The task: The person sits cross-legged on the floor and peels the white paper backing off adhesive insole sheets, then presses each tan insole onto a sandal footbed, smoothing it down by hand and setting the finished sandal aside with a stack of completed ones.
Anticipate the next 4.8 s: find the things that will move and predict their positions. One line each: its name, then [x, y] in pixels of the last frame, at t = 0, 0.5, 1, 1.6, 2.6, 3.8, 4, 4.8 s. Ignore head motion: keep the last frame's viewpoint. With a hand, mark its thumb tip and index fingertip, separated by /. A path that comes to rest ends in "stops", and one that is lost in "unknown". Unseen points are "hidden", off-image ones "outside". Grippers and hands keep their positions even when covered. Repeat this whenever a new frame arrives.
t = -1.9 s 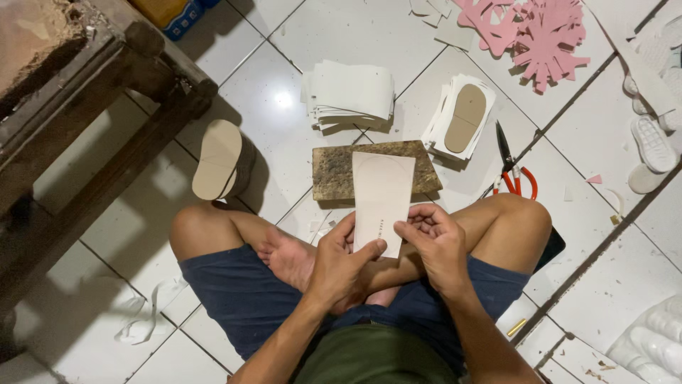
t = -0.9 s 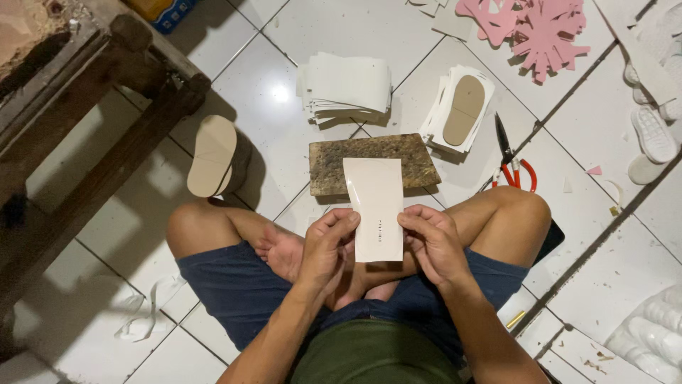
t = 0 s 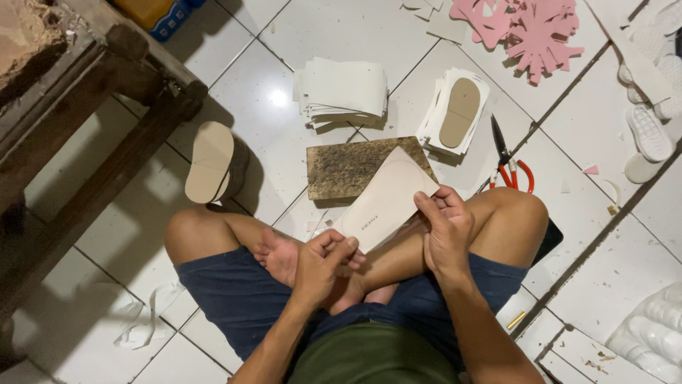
white sheet with tan insole attached: [386, 199] [368, 177] [376, 176] [372, 180] [373, 220] [377, 258] [376, 259] [385, 276]
left hand: [351, 242]/[353, 247] [346, 232]/[355, 193] [334, 241]/[342, 214] [353, 211]/[360, 193] [366, 213]/[359, 180] [373, 230]/[371, 206] [372, 233]/[369, 210] [384, 260]/[381, 223]
right hand: [422, 198]/[425, 188] [396, 177]/[403, 171] [318, 218]/[305, 178] [391, 153]/[381, 138] [396, 246]/[392, 234] [401, 278]/[396, 269] [401, 278]/[394, 269] [418, 248]/[418, 243]

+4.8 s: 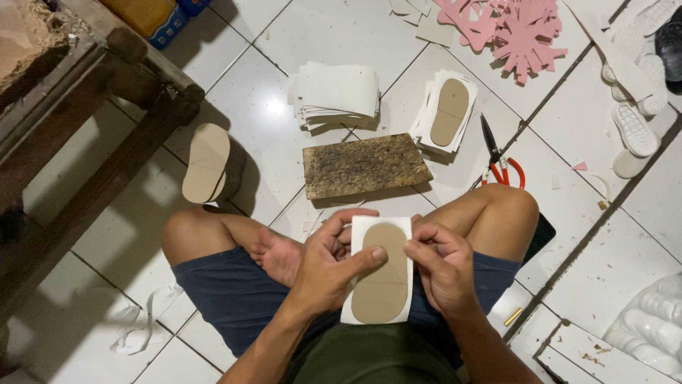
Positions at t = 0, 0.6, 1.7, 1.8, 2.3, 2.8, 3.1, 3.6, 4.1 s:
white sheet with tan insole attached: [380, 271] [344, 208] [351, 211] [355, 210] [380, 230] [386, 259] [362, 243] [386, 230] [390, 226]
left hand: [379, 255]/[376, 219] [351, 218]/[346, 194] [363, 229]/[355, 208] [364, 229]/[359, 209] [376, 253]/[380, 230] [380, 277]/[383, 257] [359, 239]/[356, 221] [365, 227]/[366, 215] [366, 218]/[367, 207]
right hand: [413, 244]/[412, 239] [391, 256]/[383, 250] [401, 252]/[392, 245] [399, 250]/[391, 244] [426, 244]/[413, 235] [418, 238]/[416, 235] [383, 254]/[382, 250] [396, 247]/[390, 238] [405, 240]/[400, 231]

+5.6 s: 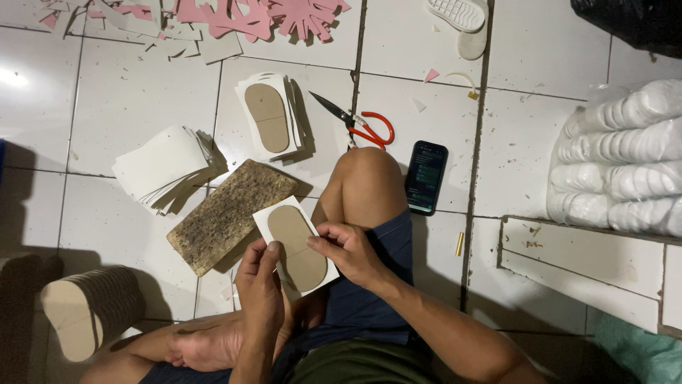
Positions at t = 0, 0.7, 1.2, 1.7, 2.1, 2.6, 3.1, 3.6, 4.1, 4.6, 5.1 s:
white sheet with tan insole attached: [296, 247] [290, 247] [281, 245] [267, 109] stops
black smartphone: [426, 177] [426, 177] [426, 177] [426, 177] [426, 177] [432, 165] [448, 166] [252, 261] [247, 270] [324, 284] [411, 252]
left hand: [271, 247]/[276, 239] [264, 246]/[269, 241] [260, 245]/[263, 238] [262, 272]/[264, 259] [268, 268]/[271, 257] [273, 263]/[277, 252] [293, 255]/[297, 242] [236, 267]/[250, 236] [213, 275]/[231, 245] [250, 259]/[258, 242] [138, 272]/[109, 269]
right hand: [311, 242]/[308, 244] [311, 244]/[309, 244] [299, 253]/[294, 249] [300, 126]/[312, 103] [380, 143]/[400, 113] [407, 181]/[459, 161] [434, 178]/[481, 156] [283, 286]/[291, 213] [301, 291]/[279, 232] [367, 347]/[332, 245] [431, 322]/[385, 240]

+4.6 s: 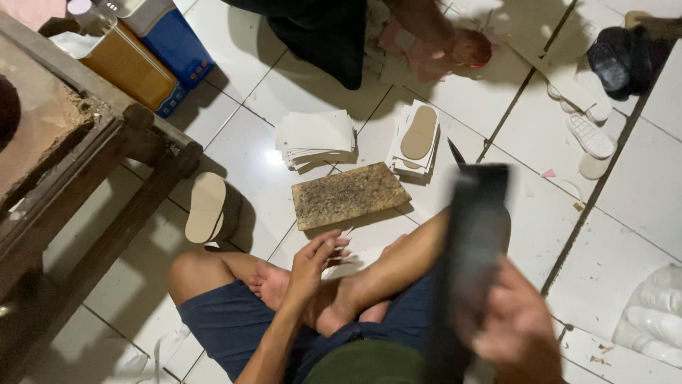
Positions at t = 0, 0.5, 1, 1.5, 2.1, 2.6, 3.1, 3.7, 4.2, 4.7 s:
black smartphone: [469, 267] [560, 276] [592, 332] [528, 301] [511, 289] [490, 238] [522, 233] [524, 229] [525, 221] [525, 221]
tan insole: [205, 208] [205, 208] [207, 196] [310, 275] [310, 284] [307, 279] [307, 275] [332, 269] [323, 259] [325, 257]
left hand: [330, 241]/[340, 232] [253, 201]/[235, 186] [225, 196]/[194, 178] [312, 254]/[310, 240] [313, 256]/[315, 246] [306, 254]/[313, 247] [306, 248]/[313, 243] [335, 240]/[338, 234] [321, 231]/[327, 228] [323, 233]/[329, 225]
right hand: [490, 334]/[466, 247] [542, 348]/[512, 267] outside/[534, 317] [552, 363]/[497, 292] [494, 367]/[485, 272] [574, 253]/[481, 219] [570, 233]/[531, 217] [520, 225]/[553, 233] [394, 196]/[403, 184] [325, 156]/[323, 134]

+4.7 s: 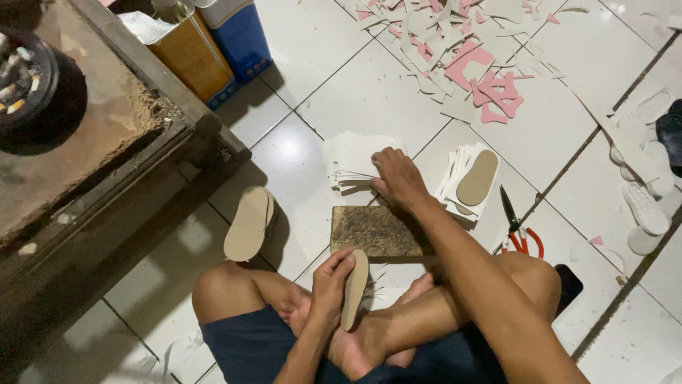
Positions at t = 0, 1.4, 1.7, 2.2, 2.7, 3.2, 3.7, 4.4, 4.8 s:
tan insole: [355, 288] [375, 233] [376, 233] [378, 231] [377, 232] hidden hidden hidden hidden
white sheet: [363, 157] [377, 230] [377, 230] [379, 229] [380, 230] [401, 277] [402, 296] [381, 260] [379, 242]
left hand: [353, 259]/[359, 250] [348, 238]/[346, 247] [347, 238]/[346, 246] [351, 235]/[341, 244] [376, 247]/[395, 217] [387, 265]/[387, 257] [377, 267]/[380, 265] [333, 244]/[336, 238] [356, 286]/[366, 248]
right hand: [369, 179]/[372, 156] [401, 248]/[408, 231] [401, 248]/[409, 232] [403, 248]/[406, 233] [422, 239]/[428, 223] [412, 259]/[409, 253] [421, 268]/[413, 267] [408, 275]/[410, 261] [403, 229]/[404, 224]

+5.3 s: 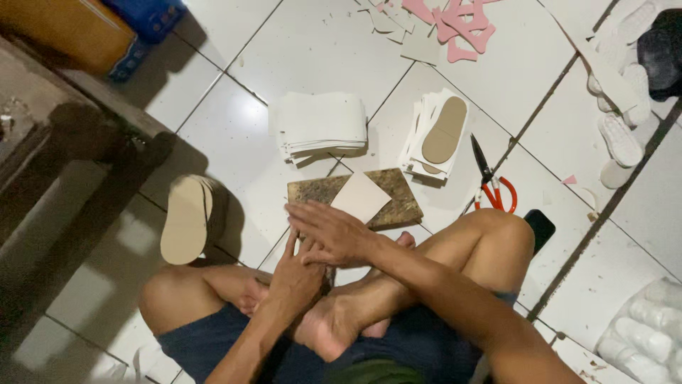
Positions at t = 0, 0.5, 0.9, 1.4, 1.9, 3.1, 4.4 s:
tan insole: hidden hidden [347, 214] [364, 242] [367, 271] [366, 253] [339, 232]
white sheet: [355, 206] [346, 216] [344, 214] [364, 240] [365, 267] [363, 248] [339, 232]
left hand: [327, 275]/[332, 243] [326, 273]/[333, 229] [337, 246]/[330, 224] [339, 256]/[337, 233] [355, 267]/[353, 244] [323, 252]/[332, 233] [322, 249]/[319, 225]
right hand: [300, 263]/[285, 217] [340, 192]/[332, 162] [408, 207]/[400, 195] [393, 249]/[390, 245] [394, 275]/[394, 275] [386, 274]/[379, 261] [386, 279]/[379, 262]

